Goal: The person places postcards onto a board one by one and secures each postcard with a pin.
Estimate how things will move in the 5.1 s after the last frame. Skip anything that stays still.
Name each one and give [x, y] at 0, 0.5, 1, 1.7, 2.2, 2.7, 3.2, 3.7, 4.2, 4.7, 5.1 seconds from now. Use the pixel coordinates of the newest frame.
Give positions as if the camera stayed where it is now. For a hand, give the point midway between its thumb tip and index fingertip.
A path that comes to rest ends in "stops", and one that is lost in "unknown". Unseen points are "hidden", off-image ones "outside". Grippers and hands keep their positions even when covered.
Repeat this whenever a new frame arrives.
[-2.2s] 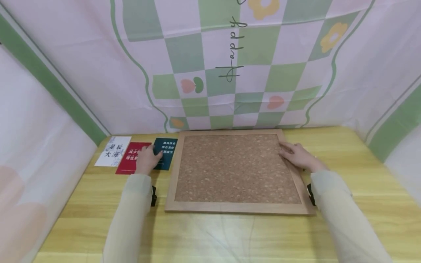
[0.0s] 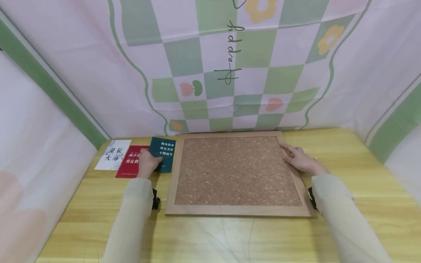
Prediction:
dark teal postcard: [161, 154] [157, 150] [170, 149] [187, 157] [191, 159] [192, 162] [196, 169] [196, 173] [195, 176] stops
left hand: [163, 154] [153, 147] [166, 145] [184, 154] [188, 158] [189, 162] [193, 168] [193, 173] [193, 174] [193, 168] [194, 168]

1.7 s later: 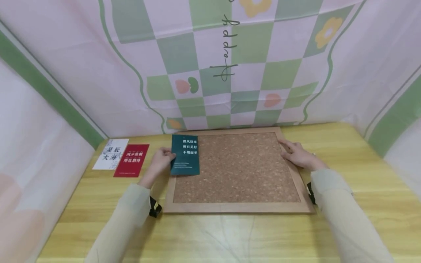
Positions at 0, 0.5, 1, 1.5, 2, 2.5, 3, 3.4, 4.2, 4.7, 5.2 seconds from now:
dark teal postcard: [185, 155] [189, 158] [190, 160] [194, 167] [194, 171] [194, 174] stops
left hand: [182, 152] [186, 156] [187, 160] [192, 166] [191, 171] [191, 172] [192, 166] stops

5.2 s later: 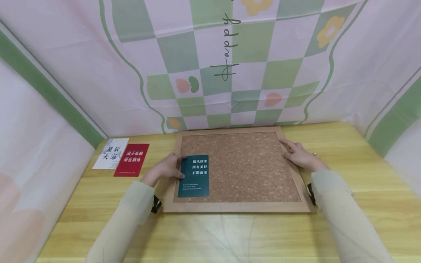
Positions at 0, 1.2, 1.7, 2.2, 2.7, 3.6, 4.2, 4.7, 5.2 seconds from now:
left hand: [195, 166] [198, 162] [197, 156] stops

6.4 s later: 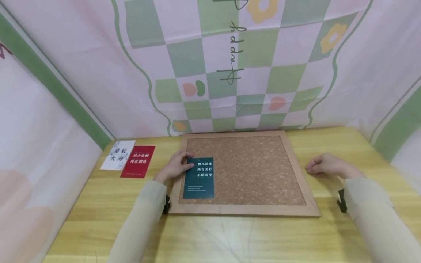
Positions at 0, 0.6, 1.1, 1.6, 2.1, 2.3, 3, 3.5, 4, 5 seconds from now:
small metal pushpin: [307, 172] [290, 147] [271, 146] [262, 147] [252, 147] [249, 149] [244, 149] [231, 152] [219, 156] [207, 159]
right hand: [315, 170] [298, 149] [279, 146] [270, 148] [260, 147] [258, 148] [253, 149] [240, 152] [228, 155] [216, 159]

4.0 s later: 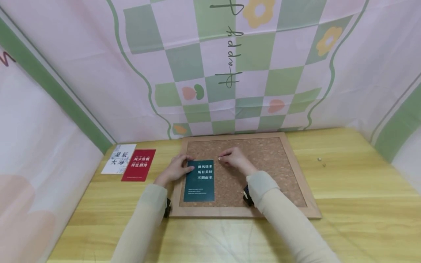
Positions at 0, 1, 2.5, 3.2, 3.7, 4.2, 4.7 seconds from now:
small metal pushpin: [219, 159] [207, 162] [199, 163] stops
right hand: [228, 158] [216, 161] [208, 163] stops

